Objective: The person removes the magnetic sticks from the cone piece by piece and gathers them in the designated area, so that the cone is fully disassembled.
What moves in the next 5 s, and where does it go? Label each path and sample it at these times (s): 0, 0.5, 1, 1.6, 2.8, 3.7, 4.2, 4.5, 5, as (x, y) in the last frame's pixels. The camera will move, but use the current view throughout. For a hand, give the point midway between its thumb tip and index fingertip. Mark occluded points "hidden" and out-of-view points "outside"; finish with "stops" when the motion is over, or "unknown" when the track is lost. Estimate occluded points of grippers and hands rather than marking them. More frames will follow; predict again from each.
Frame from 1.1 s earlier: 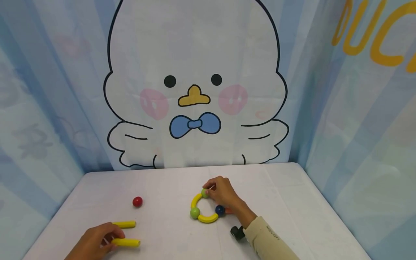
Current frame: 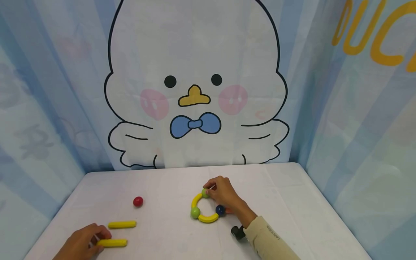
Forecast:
left hand: (110, 242) (112, 239) (128, 227) (160, 220) (208, 210) (224, 209) stops
right hand: (206, 190) (206, 189) (206, 189) (205, 190) (220, 191) (234, 209) (235, 209) (235, 211) (235, 215)

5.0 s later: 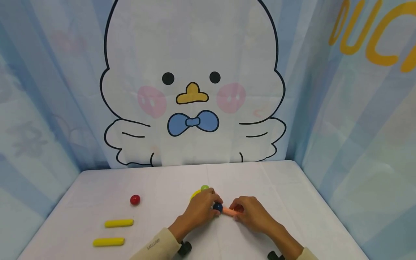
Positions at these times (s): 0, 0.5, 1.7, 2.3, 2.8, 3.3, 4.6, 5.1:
straight orange magnetic stick: (233, 213) (235, 216) (270, 210) (280, 210) (280, 210) hidden (280, 210) (280, 210)
left hand: (222, 207) (222, 208) (222, 208) (222, 208) (222, 208) (214, 205) (201, 211) (200, 211)
right hand: (233, 212) (234, 214) (267, 209) (277, 208) (276, 206) (265, 202) (220, 207) (211, 212)

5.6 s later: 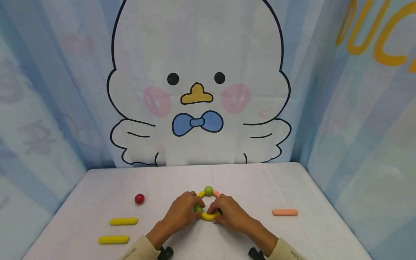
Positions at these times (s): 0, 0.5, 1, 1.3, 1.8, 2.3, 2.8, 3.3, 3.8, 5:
curved yellow magnetic stick: (211, 217) (211, 217) (211, 218) (213, 218) (214, 218) (217, 222) (222, 223) (227, 223) (231, 223) (233, 221)
green magnetic ball: (198, 209) (198, 210) (198, 209) (198, 209) (198, 209) (196, 210) (195, 209) (191, 208) (188, 205) (188, 198)
left hand: (204, 211) (205, 211) (204, 211) (205, 212) (204, 212) (203, 211) (201, 211) (197, 209) (193, 206) (196, 200)
right hand: (212, 216) (212, 216) (213, 216) (218, 204) (217, 206) (220, 206) (222, 206) (223, 204) stops

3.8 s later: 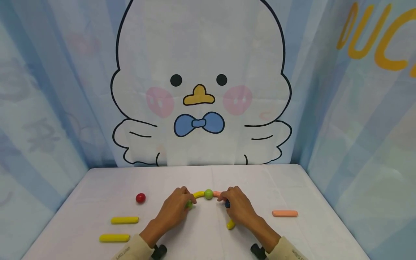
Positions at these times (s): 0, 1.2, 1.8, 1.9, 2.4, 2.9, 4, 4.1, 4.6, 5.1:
curved yellow magnetic stick: (231, 223) (234, 222) (234, 220) (234, 220) (235, 220) (235, 220) (237, 222) (238, 223) (249, 217) (255, 216)
left hand: (194, 206) (197, 200) (216, 201) (219, 201) (225, 203) (229, 202) (230, 203) (230, 203) (230, 205) (230, 207)
right hand: (224, 205) (226, 203) (230, 205) (230, 205) (230, 206) (231, 206) (234, 212) (235, 213) (245, 207) (251, 206)

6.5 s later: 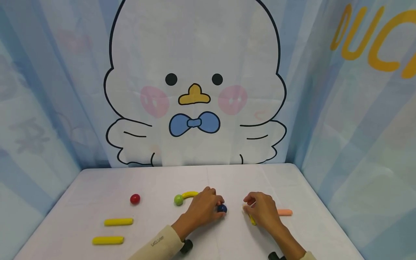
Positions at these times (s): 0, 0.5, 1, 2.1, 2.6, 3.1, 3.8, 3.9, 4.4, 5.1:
curved yellow magnetic stick: (190, 194) (190, 194) (190, 192) (205, 182) (207, 183) (214, 182) stops
curved orange magnetic stick: hidden hidden hidden (216, 199) (216, 202) (219, 207) (218, 210) stops
dark blue magnetic ball: (222, 209) (220, 212) (217, 214) (212, 214) (209, 214) (208, 213) (207, 212) (207, 212) (206, 212) (192, 216)
green magnetic ball: (179, 199) (178, 198) (178, 196) (194, 179) (197, 179) (205, 178) stops
green magnetic ball: hidden hidden hidden (210, 191) (211, 192) (217, 193) stops
left hand: (225, 208) (224, 211) (222, 213) (217, 216) (217, 216) (212, 216) (214, 214) (214, 214) (213, 214) (199, 218)
right hand: (245, 204) (241, 202) (234, 202) (227, 195) (219, 191) (216, 193) stops

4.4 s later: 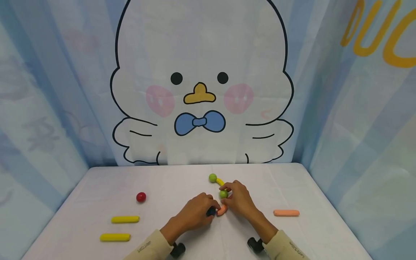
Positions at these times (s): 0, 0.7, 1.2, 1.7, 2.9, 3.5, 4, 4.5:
dark blue magnetic ball: (211, 211) (197, 215) (183, 214) (169, 204) (140, 186) (133, 187) stops
left hand: (218, 213) (204, 218) (191, 217) (177, 206) (148, 187) (140, 190) stops

